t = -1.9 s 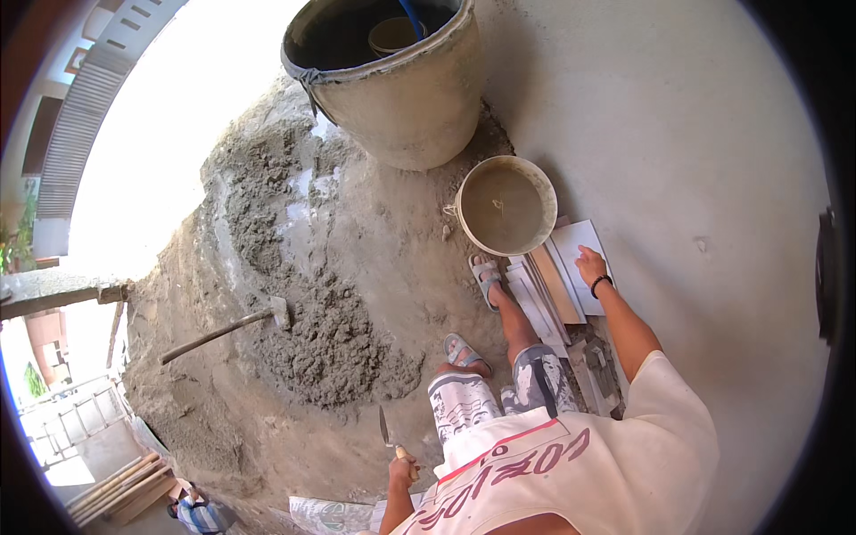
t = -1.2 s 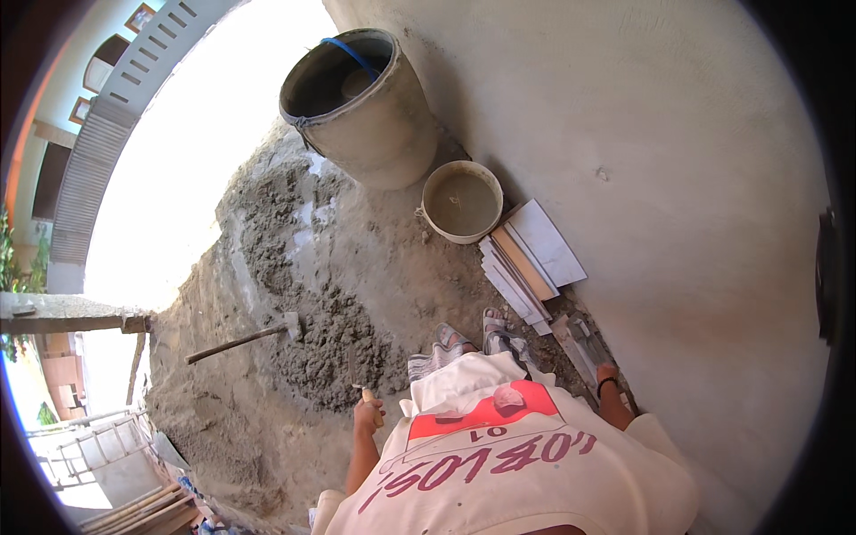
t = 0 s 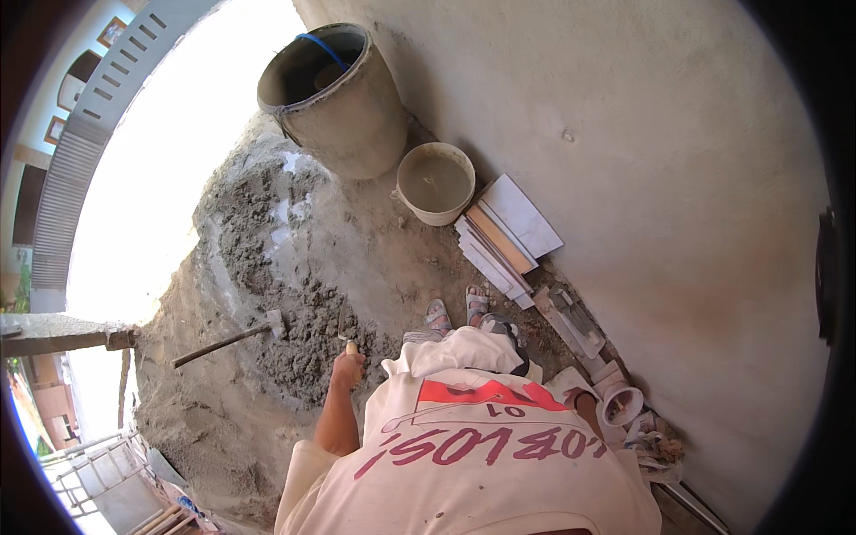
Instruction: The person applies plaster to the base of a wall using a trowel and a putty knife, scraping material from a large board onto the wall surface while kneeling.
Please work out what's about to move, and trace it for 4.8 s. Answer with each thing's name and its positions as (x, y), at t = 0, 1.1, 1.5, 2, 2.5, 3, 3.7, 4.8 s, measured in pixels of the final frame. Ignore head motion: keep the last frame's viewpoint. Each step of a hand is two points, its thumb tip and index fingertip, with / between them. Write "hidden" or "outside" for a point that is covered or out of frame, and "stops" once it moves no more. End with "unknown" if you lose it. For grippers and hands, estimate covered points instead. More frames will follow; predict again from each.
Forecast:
wooden-handled masonry trowel: (350, 345) (355, 345) (359, 316) (370, 318) (382, 338) (360, 401) (393, 339) (498, 238)
black rectangular plastering float: (574, 317) (574, 317) (574, 317) (574, 317) (574, 317) (564, 326) (567, 329) (630, 338)
left hand: (362, 361)/(360, 359) (361, 367)/(359, 368) (362, 344)/(359, 345) (369, 347)/(366, 346) (388, 368)/(384, 366) (375, 425)/(370, 424) (405, 366)/(399, 363) (507, 288)/(505, 277)
right hand: (572, 376)/(586, 369) (538, 390)/(539, 385) (543, 398)/(545, 394) (524, 412)/(525, 407) (544, 378)/(542, 375) (563, 309)/(567, 299) (572, 326)/(573, 307) (675, 341)/(672, 325)

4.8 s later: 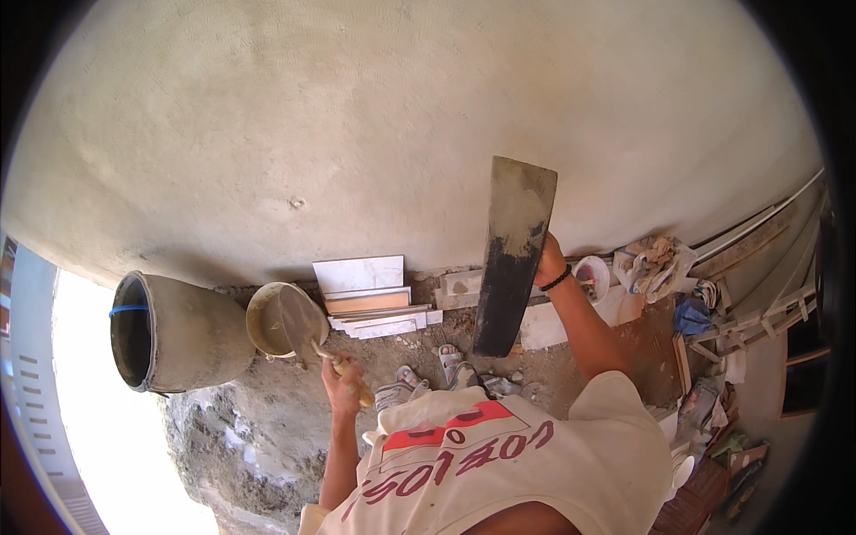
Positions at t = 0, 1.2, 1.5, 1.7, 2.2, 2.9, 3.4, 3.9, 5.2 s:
wooden-handled masonry trowel: (313, 341) (456, 277) (432, 305) (433, 313) (419, 310) (443, 303) (446, 293) (450, 289) (435, 266)
black rectangular plastering float: (515, 254) (490, 311) (475, 317) (481, 320) (460, 311) (473, 321) (470, 312) (472, 311) (460, 273)
metal putty knife: hidden hidden hidden hidden hidden hidden (590, 290) (605, 288) (478, 262)
left hand: (359, 362)/(350, 357) (459, 295)/(471, 296) (451, 311)/(464, 307) (463, 314)/(473, 309) (445, 317)/(458, 313) (458, 319)/(465, 320) (457, 308)/(461, 307) (459, 306)/(464, 302) (454, 265)/(460, 261)
right hand: (525, 227)/(508, 222) (523, 346)/(519, 344) (581, 440)/(579, 442) (566, 421)/(564, 421) (559, 396)/(554, 399) (572, 378)/(572, 382) (596, 293)/(598, 289) (608, 293)/(608, 298) (490, 279)/(488, 266)

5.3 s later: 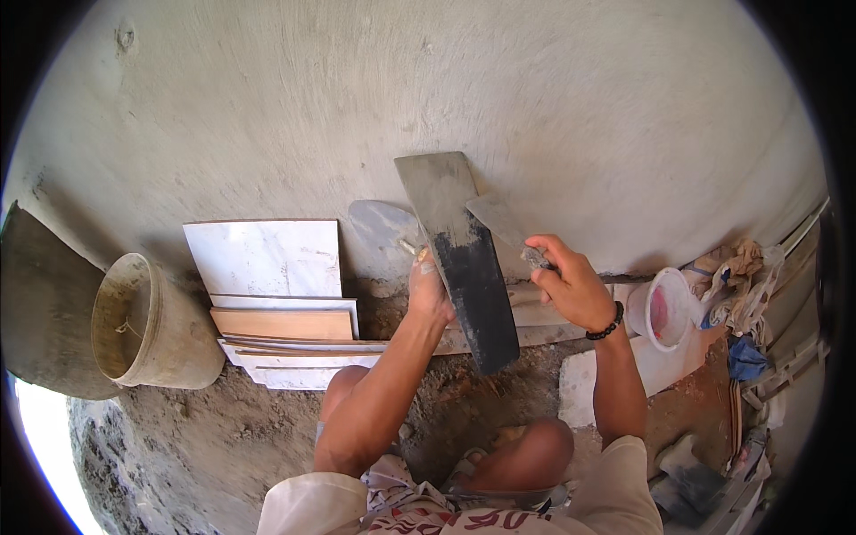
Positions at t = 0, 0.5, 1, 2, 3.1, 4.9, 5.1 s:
wooden-handled masonry trowel: (396, 235) (394, 246) (397, 253) (510, 322) (432, 320) stops
black rectangular plastering float: (460, 258) (470, 262) (479, 261) (561, 350) (554, 367) (497, 390) (494, 390)
metal putty knife: (510, 231) (503, 247) (499, 245) (596, 315) (593, 337) (504, 373) (495, 369)
left hand: (444, 239)/(459, 234) (456, 246)/(454, 244) (462, 243)/(453, 247) (535, 335)/(541, 342) (479, 334)/(470, 331) (481, 369)/(490, 369) (482, 368)/(490, 369)
right hand: (538, 274)/(529, 243) (556, 302)/(520, 256) (550, 292)/(512, 244) (582, 338)/(585, 327) (576, 356)/(580, 350) (528, 380)/(505, 367) (525, 379)/(498, 363)

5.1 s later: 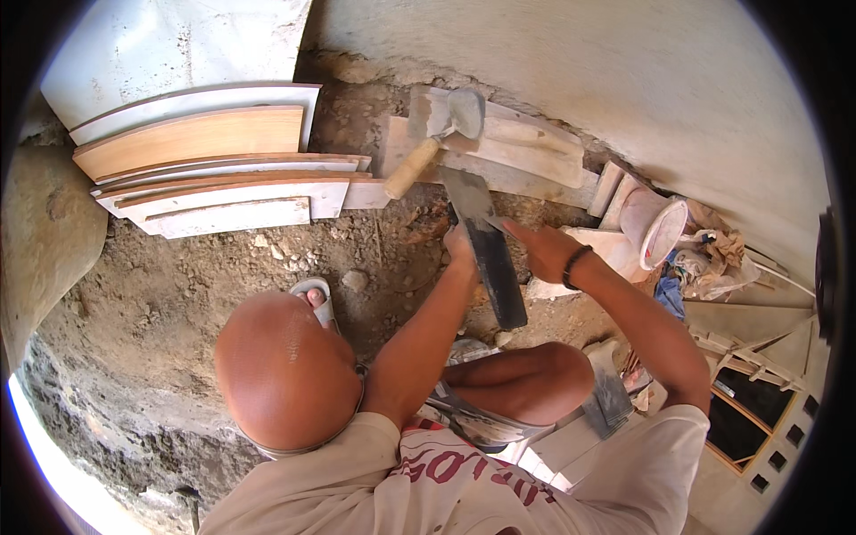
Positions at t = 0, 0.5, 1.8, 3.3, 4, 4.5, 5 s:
metal putty knife: (502, 225) (503, 229) (503, 232) (497, 211) (496, 216) (498, 207) hidden
left hand: (477, 212)/(484, 215) (459, 218)/(465, 220) (467, 215)/(472, 216) (465, 213)/(466, 214) (462, 213)/(463, 212) (473, 207)/(474, 207) (468, 207)/(468, 208)
right hand: (538, 254)/(507, 219) (540, 248)/(510, 222) (528, 253)/(509, 225) (523, 221)/(519, 216) (517, 228)/(515, 225) (516, 227)/(514, 221) (510, 231)/(508, 227)

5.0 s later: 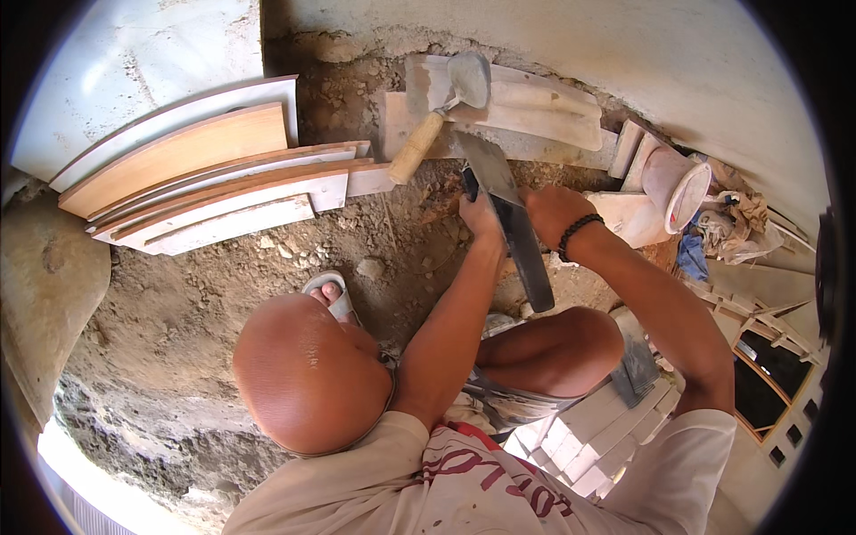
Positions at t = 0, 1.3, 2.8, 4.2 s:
black rectangular plastering float: (508, 218) (528, 227) (567, 252) (587, 220)
metal putty knife: hidden hidden (652, 184) (684, 280)
left hand: (487, 182)/(487, 182) (504, 187)/(509, 189) (570, 205)/(575, 206) (593, 172)/(616, 166)
right hand: (534, 209)/(531, 203) (509, 159)/(510, 159) (649, 198)/(653, 189) (673, 292)/(680, 286)

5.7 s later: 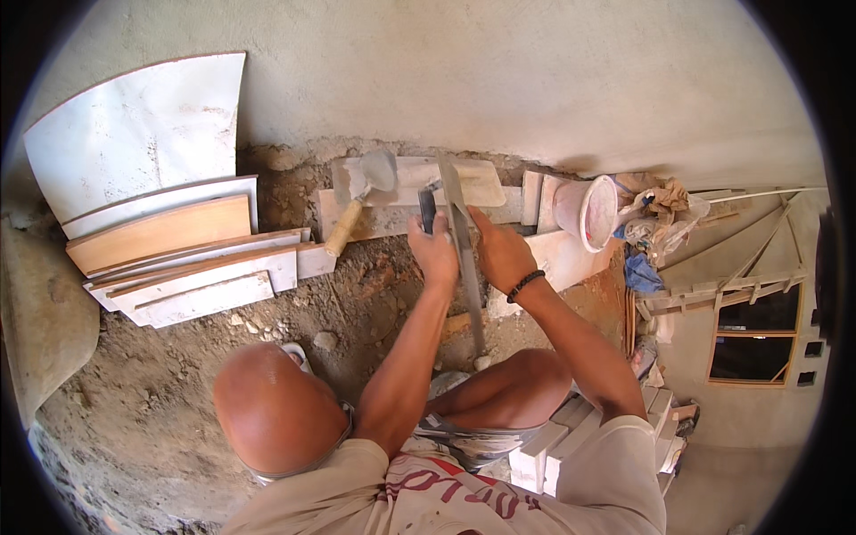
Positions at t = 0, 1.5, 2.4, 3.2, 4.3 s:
black rectangular plastering float: (461, 247) (473, 247) (474, 238) (472, 164) (470, 169)
metal putty knife: hidden (484, 163) (511, 182) (499, 168) (483, 119)
left hand: (434, 216)/(431, 222) (450, 207)/(452, 205) (458, 200)/(474, 187) (451, 121)/(451, 125) (453, 123)/(454, 130)
right hand: (484, 252)/(469, 217) (486, 178)/(492, 154) (502, 220)/(503, 179) (506, 189)/(497, 160) (496, 141)/(494, 123)

